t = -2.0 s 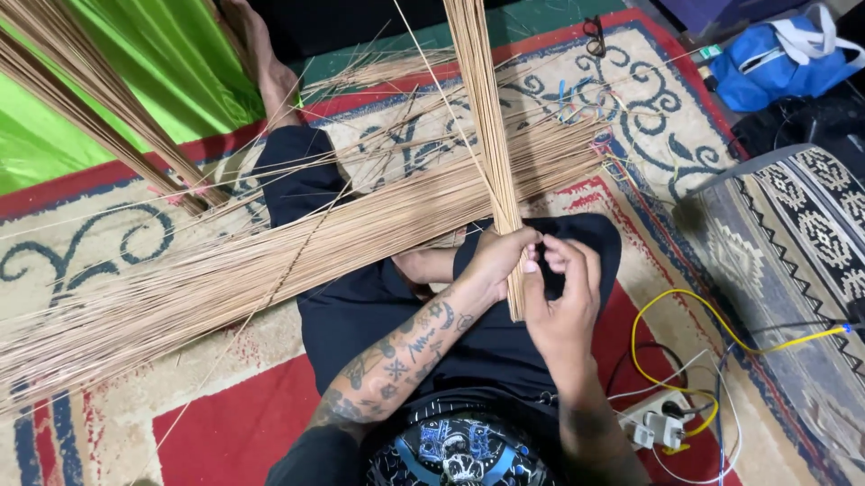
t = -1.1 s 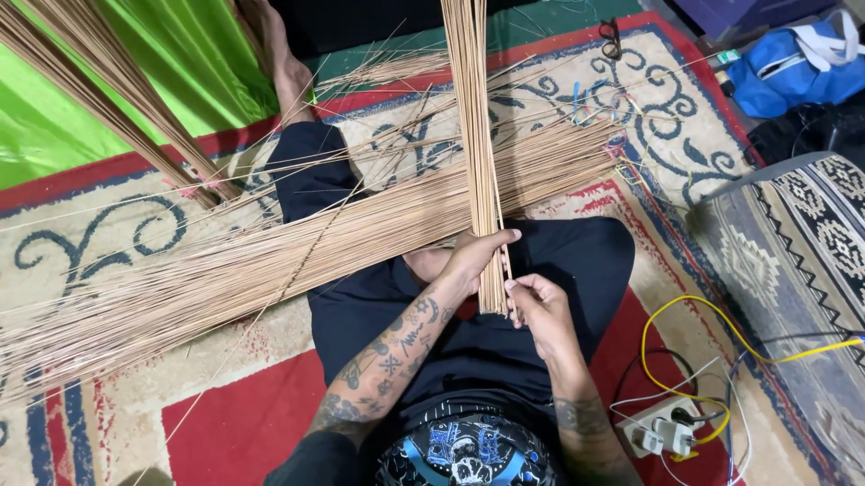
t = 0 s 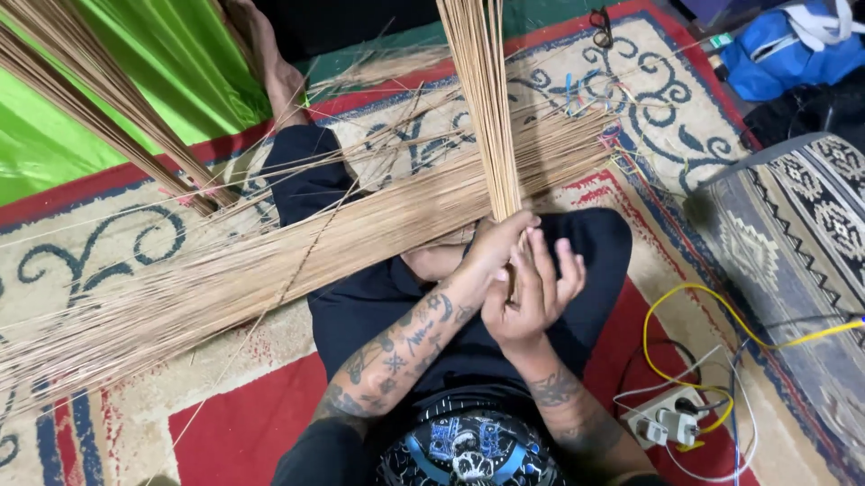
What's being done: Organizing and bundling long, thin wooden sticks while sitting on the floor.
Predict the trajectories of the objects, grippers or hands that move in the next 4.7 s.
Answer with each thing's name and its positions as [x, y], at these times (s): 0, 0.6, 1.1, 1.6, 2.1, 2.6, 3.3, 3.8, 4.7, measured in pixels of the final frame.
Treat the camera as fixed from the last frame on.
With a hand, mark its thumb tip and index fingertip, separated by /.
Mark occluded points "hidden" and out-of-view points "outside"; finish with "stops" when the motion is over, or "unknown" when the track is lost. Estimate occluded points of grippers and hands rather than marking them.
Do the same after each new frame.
small bundle of thin wooden sticks: [493, 128] [538, 159] [508, 154] [470, 165] [472, 173] [469, 156] [465, 139] [559, 112] [567, 94]
left hand: [540, 221]/[530, 228] [523, 301]/[517, 289] [507, 295]/[497, 301] [490, 294]/[483, 296] [489, 306]/[484, 305] [495, 301]/[486, 298] [485, 348]/[493, 327] [453, 269]/[443, 252] [384, 244]/[386, 240]
right hand: [499, 269]/[510, 245] [502, 182]/[503, 182] [469, 222]/[475, 221] [451, 253]/[456, 259] [452, 255]/[456, 258] [450, 241]/[450, 234] [436, 209]/[441, 207] [539, 159]/[555, 144] [582, 185]/[591, 145]

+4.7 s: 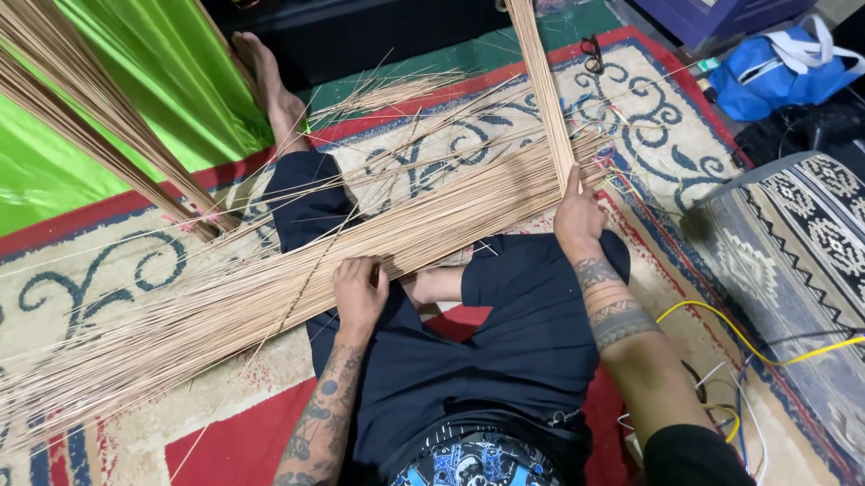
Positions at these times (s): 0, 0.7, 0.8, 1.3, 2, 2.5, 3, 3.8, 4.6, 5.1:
small bundle of thin wooden sticks: [551, 119] [551, 127] [550, 130] [560, 157] [562, 158] [564, 159] [561, 164] [539, 161] stops
right hand: [571, 205]/[578, 167] [573, 206]/[585, 168] [576, 205]/[586, 168] [563, 198]/[576, 167] [564, 196]/[580, 163] [553, 202]/[581, 171] [557, 199]/[587, 172] [596, 184]/[595, 179] [617, 186]/[618, 177] [589, 175]/[591, 163]

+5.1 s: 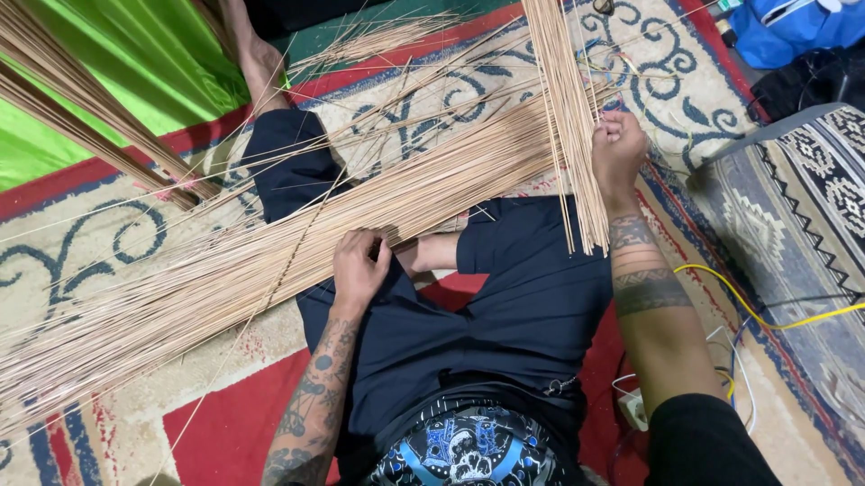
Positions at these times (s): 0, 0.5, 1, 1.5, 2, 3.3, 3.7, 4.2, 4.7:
single thin wooden stick: [293, 254] [293, 254] [293, 254] [293, 254] [263, 227] [439, 252] [481, 246] [427, 259] [400, 267]
left hand: [385, 242]/[386, 239] [385, 240]/[385, 238] [383, 237]/[380, 227] [344, 232]/[334, 215] [268, 237]/[262, 234] [325, 275]/[315, 278] [392, 275]/[380, 242] [240, 287]/[245, 276] [362, 271]/[366, 264]
right hand: [601, 128]/[604, 115] [590, 134]/[594, 118] [604, 128]/[605, 113] [432, 278]/[427, 265] [454, 265]/[447, 255] [675, 232]/[634, 242] [520, 231]/[493, 240] [593, 223]/[579, 221] [511, 231]/[502, 228]

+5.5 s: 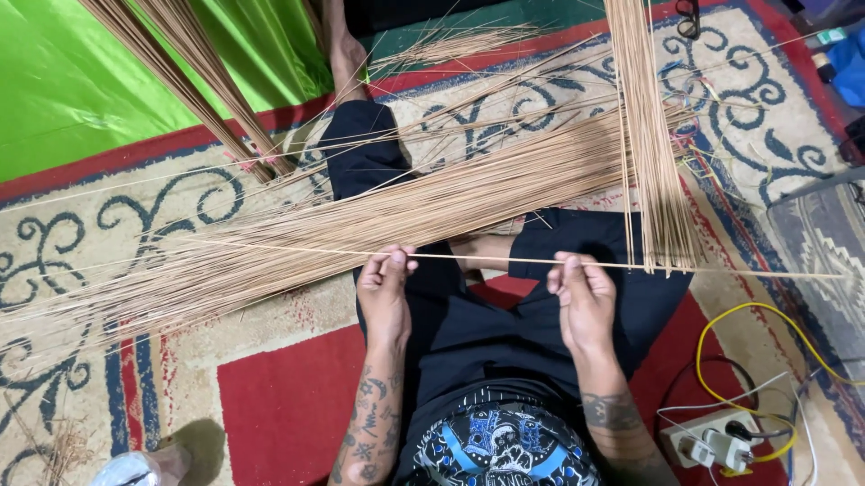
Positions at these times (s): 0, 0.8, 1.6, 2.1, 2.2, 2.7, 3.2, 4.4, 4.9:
single thin wooden stick: [500, 258] [501, 282] [524, 252] [506, 245] [489, 225] [322, 159] [381, 154] hidden hidden
left hand: [400, 252]/[397, 245] [500, 284]/[504, 278] [338, 252]/[329, 244] [417, 260]/[420, 253] [387, 251]/[392, 247] [268, 176]/[257, 176] [430, 236]/[430, 225] [391, 199]/[389, 196] [349, 181]/[352, 178]
right hand: [573, 257]/[560, 251] [538, 279]/[531, 276] [648, 261]/[644, 256] [528, 240]/[522, 232] [488, 231]/[484, 213] [457, 267]/[450, 249] [464, 274]/[462, 267] stops

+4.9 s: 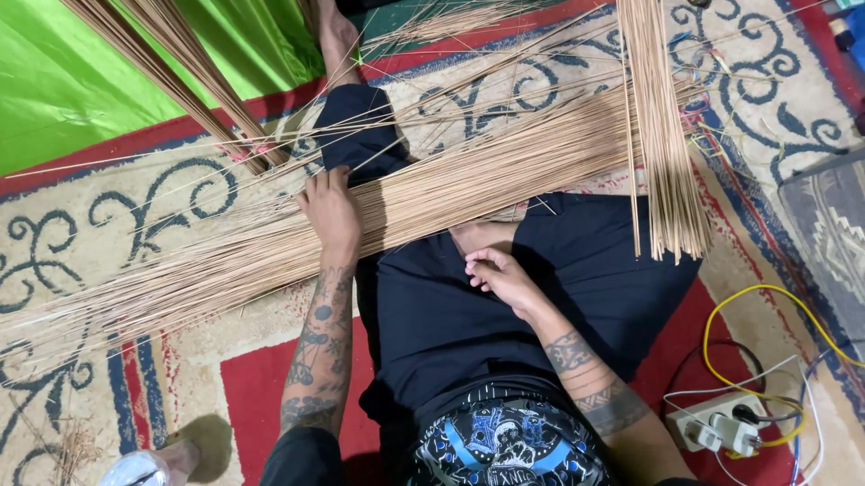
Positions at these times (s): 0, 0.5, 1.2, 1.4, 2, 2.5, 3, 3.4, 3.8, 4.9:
single thin wooden stick: [354, 169] [481, 239] [479, 235] [467, 229] [469, 234] [504, 222] [479, 237] [407, 245] [354, 237] [675, 107]
left hand: [345, 176]/[348, 173] [454, 243]/[477, 231] [435, 225]/[443, 215] [352, 226]/[359, 223] [367, 230]/[374, 216] [344, 233]/[343, 224] [401, 233]/[408, 227] [321, 242]/[333, 231] [271, 235]/[285, 225] [457, 233]/[457, 214]
right hand: [470, 266]/[466, 259] [519, 230]/[495, 222] [566, 221]/[546, 225] [644, 214]/[620, 219] [590, 224]/[574, 223] [630, 212]/[615, 209] [581, 224]/[569, 226] [654, 220]/[648, 209] [679, 229]/[715, 229] [674, 241]/[679, 233]

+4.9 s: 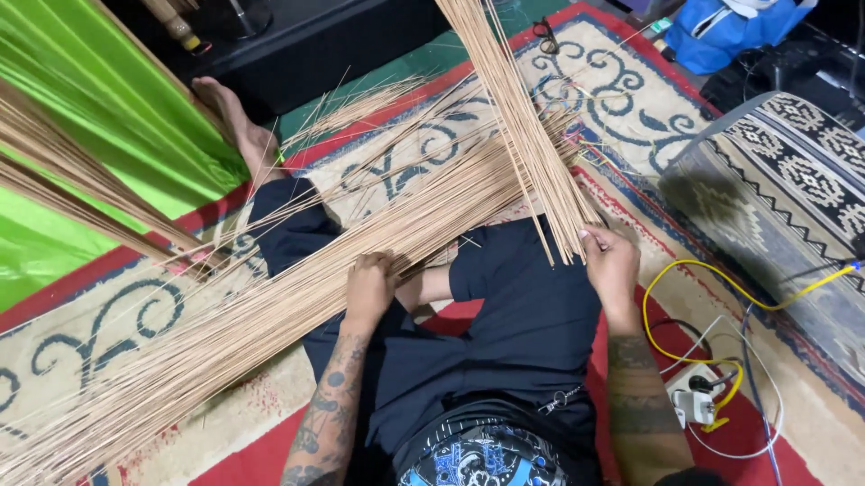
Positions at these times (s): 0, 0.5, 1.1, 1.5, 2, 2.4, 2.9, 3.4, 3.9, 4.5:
single thin wooden stick: hidden hidden [283, 222] [445, 275] [502, 241] [490, 256] [442, 259] [406, 271] [395, 251] [554, 132]
left hand: [398, 280]/[393, 263] [387, 280]/[385, 273] [255, 282]/[255, 280] [441, 278]/[447, 268] [287, 295]/[251, 296] [437, 296]/[428, 259] [314, 289]/[320, 280] [311, 293]/[313, 281] [238, 299]/[226, 284] [379, 285]/[368, 267]
right hand: [582, 235]/[583, 228] [577, 231]/[580, 226] [527, 238]/[528, 228] [444, 274]/[436, 250] [687, 226]/[671, 231] [524, 250]/[513, 251] [616, 224]/[605, 231] [628, 232]/[627, 227] [556, 249]/[548, 252] [597, 247]/[600, 230]

